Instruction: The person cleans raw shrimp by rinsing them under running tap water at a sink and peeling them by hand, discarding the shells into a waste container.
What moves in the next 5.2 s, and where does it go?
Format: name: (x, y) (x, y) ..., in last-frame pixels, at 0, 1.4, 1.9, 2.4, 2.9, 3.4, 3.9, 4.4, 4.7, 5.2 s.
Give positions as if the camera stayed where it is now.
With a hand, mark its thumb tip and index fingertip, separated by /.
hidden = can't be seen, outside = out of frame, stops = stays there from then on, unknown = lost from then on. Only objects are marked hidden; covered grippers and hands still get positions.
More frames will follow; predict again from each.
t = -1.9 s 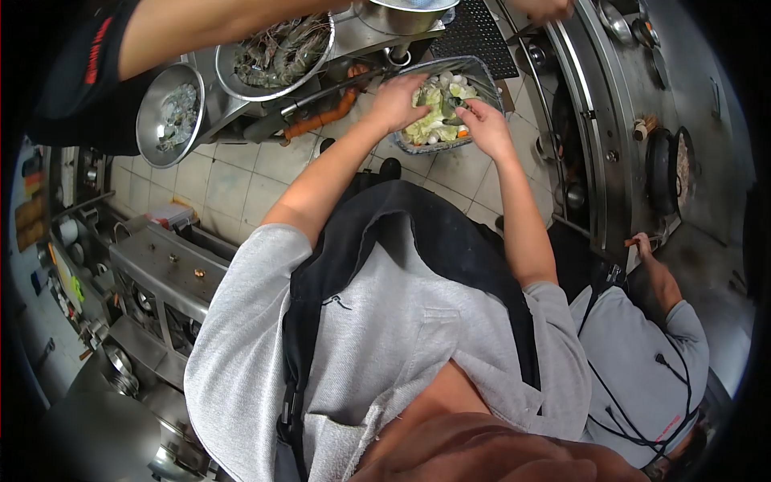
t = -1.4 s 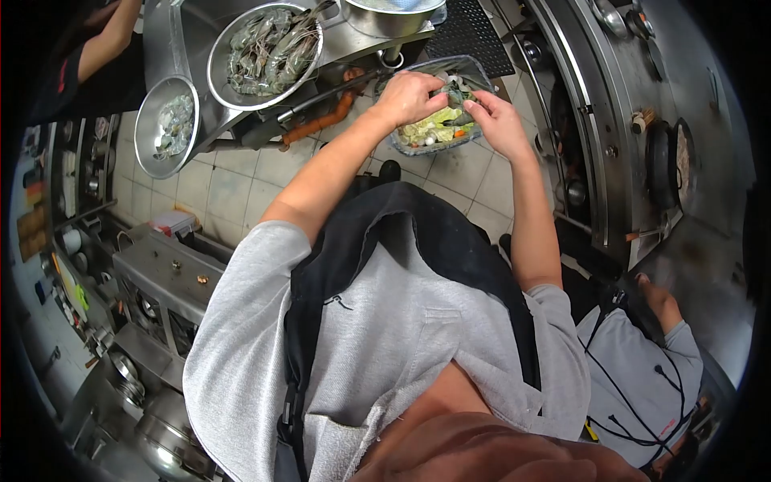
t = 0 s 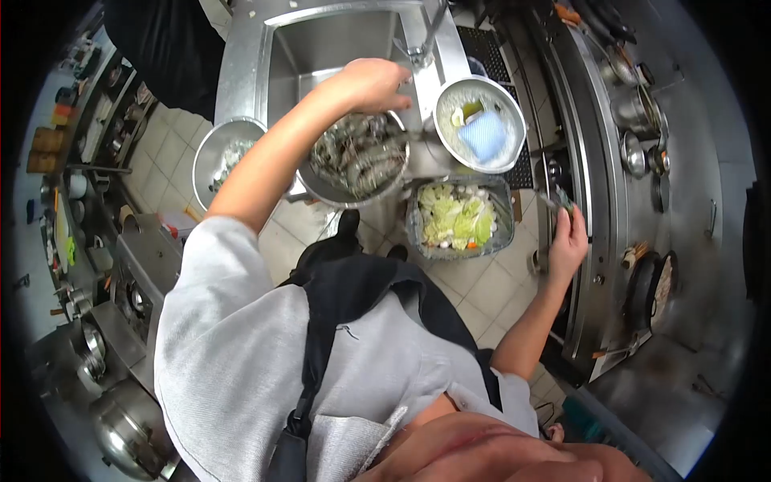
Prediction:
raw grey shrimp: (563, 200) (346, 39) hidden hidden hidden (339, 44) (334, 39) (323, 30) (309, 21) (313, 18)
left hand: (407, 107)/(407, 84) (305, 70)/(306, 63) (306, 67)/(307, 64) (327, 51)/(325, 47) (329, 45)/(328, 38) (326, 36)/(325, 29) (328, 24)/(330, 32) (314, 32)/(319, 38) (302, 23)/(310, 21) (310, 27)/(316, 26)
right hand: (563, 214)/(569, 205) (350, 44)/(350, 36) (345, 42)/(347, 37) (347, 44)/(349, 38) (348, 39)/(352, 33) (343, 37)/(347, 30) (335, 39)/(342, 32) (328, 23)/(332, 22) (316, 28)/(319, 12) (312, 22)/(316, 19)

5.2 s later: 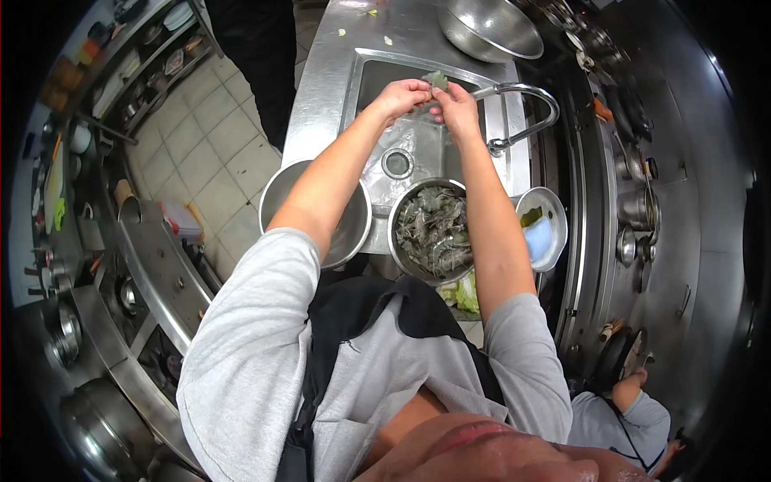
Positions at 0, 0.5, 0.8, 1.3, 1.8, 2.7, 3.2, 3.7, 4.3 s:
raw grey shrimp: (436, 83) (432, 137) (437, 104) (454, 147) (452, 129) (491, 127) (597, 270) (519, 308) (516, 312)
left hand: (431, 93)/(432, 92) (374, 117)/(370, 102) (398, 110)/(394, 102) (459, 213)/(453, 198) (447, 141)/(446, 120) (462, 123)/(460, 119) (487, 133)/(479, 149) (499, 136)/(481, 137) (506, 331)/(506, 324)
right hand: (436, 89)/(436, 85) (440, 138)/(447, 132) (440, 104)/(444, 106) (465, 126)/(467, 129) (462, 132)/(464, 136) (496, 128)/(501, 127) (598, 278)/(599, 274) (526, 306)/(527, 306) (521, 321)/(522, 309)

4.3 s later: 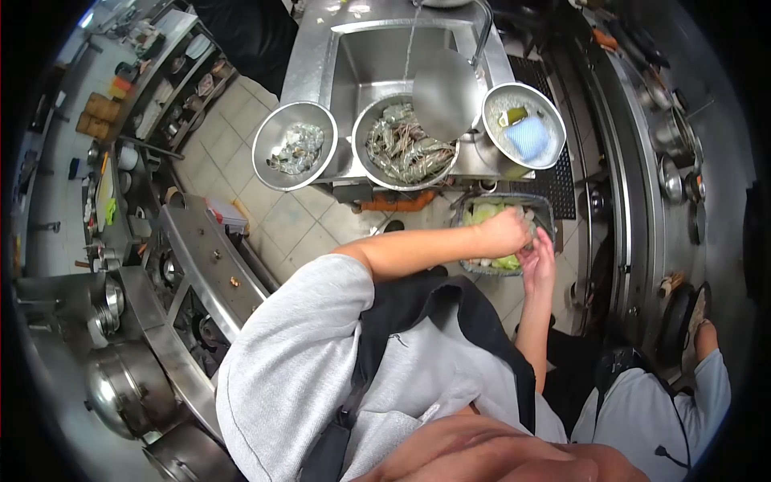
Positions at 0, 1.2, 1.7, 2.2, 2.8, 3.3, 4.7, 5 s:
raw grey shrimp: (530, 227) (547, 247) (543, 234) (538, 235) (530, 234) (533, 229) (545, 225) (552, 226)
left hand: (520, 249)/(518, 240) (534, 242)/(530, 237) (534, 232)/(526, 230) (538, 233)/(534, 228) (535, 236)/(527, 230) (535, 233)/(526, 229) (539, 212)/(534, 217) (530, 209)/(533, 204)
right hand: (539, 239)/(540, 228) (549, 257)/(553, 248) (547, 247)/(551, 244) (547, 236)/(543, 230) (537, 226)/(533, 231) (539, 224)/(533, 236) (554, 225)/(548, 230) (567, 231)/(562, 231)

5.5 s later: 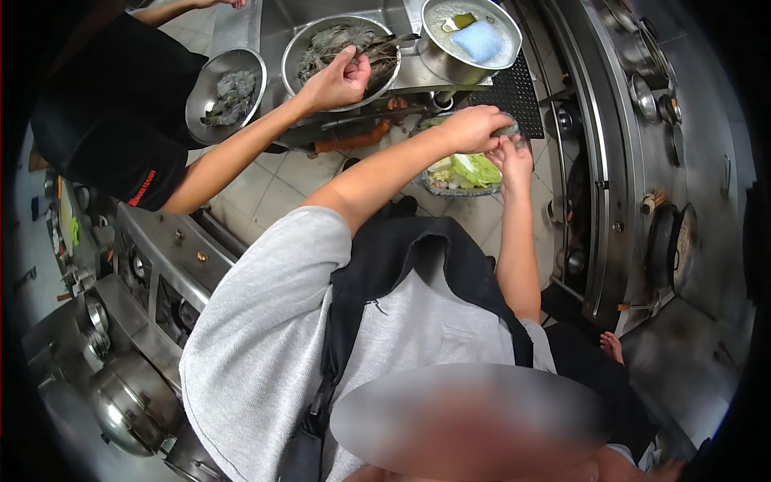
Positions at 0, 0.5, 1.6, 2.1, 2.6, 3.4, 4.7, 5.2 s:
raw grey shrimp: (507, 130) (497, 131) (483, 132) (491, 130) (512, 136) hidden hidden hidden
raw grey shrimp: hidden hidden hidden hidden hidden hidden (522, 125) (544, 125)
left hand: (498, 142)/(506, 122) (488, 137)/(490, 126) (473, 126)/(478, 128) (483, 132)/(480, 133) (504, 151)/(497, 151) (285, 86)/(271, 73) (509, 131)/(526, 99) (526, 123)/(531, 110)
right hand: (506, 135)/(501, 136) (493, 134)/(487, 138) (492, 134)/(485, 134) (488, 134)/(489, 127) (514, 137)/(511, 129) (498, 151)/(493, 148) (532, 127)/(522, 118) (541, 133)/(548, 121)

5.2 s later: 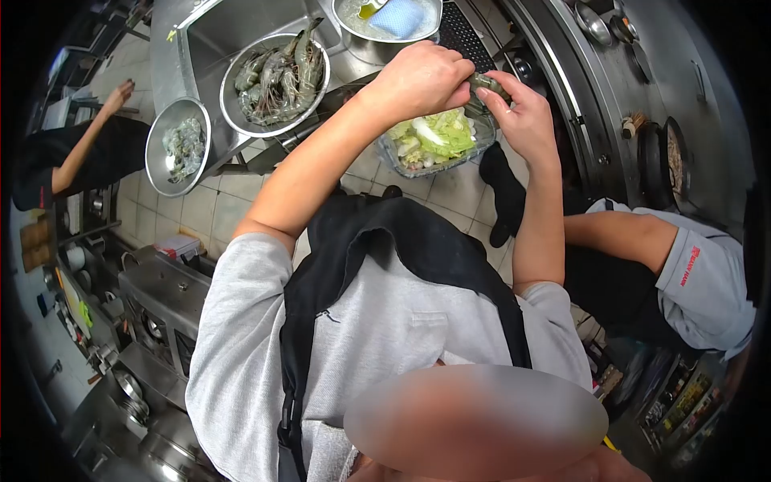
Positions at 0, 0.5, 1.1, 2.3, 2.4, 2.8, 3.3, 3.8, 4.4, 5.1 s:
raw grey shrimp: (484, 84) (468, 94) (431, 79) (471, 83) (477, 84) (513, 83) (520, 48) outside outside outside
left hand: (463, 89)/(466, 72) (444, 69)/(452, 84) (436, 86)/(435, 97) (459, 87)/(452, 81) (459, 87)/(452, 83) (465, 93)/(460, 72) (432, 53)/(424, 37) outside outside outside
right hand: (482, 94)/(488, 79) (484, 107)/(490, 92) (443, 88)/(441, 92) (480, 86)/(477, 94) (489, 89)/(486, 96) (518, 90)/(517, 84) (524, 58)/(523, 51) (527, 1)/outside outside outside

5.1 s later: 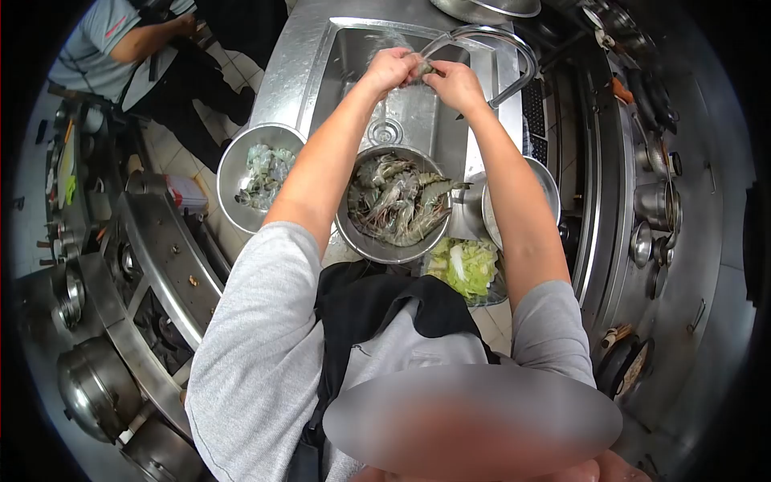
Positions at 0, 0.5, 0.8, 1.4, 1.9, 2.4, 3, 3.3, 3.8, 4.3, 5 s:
raw grey shrimp: (420, 70) (421, 72) (422, 68) (447, 65) (581, 129) (552, 274) (555, 294) (533, 300) (522, 302) (518, 302) (534, 299)
chrome faucet handle: (463, 116) (463, 116) (463, 116) (463, 116) (476, 111) (480, 110) hidden hidden hidden hidden hidden
left hand: (422, 58)/(420, 65) (414, 74)/(414, 77) (389, 66)/(389, 69) (430, 68)/(423, 62) (477, 103)/(457, 110) (472, 81)/(465, 87) (553, 321)/(543, 305) (534, 290)/(534, 293) (522, 286)/(526, 288) (518, 277)/(522, 286) (513, 301)/(509, 293)
right hand: (425, 78)/(427, 69) (431, 73)/(426, 66) (432, 70)/(431, 62) (456, 67)/(459, 60) (585, 147)/(591, 135) (556, 277)/(559, 271) (558, 300)/(555, 295) (540, 309)/(537, 303) (529, 310)/(526, 304) (527, 313)/(524, 306) (541, 303)/(539, 296)

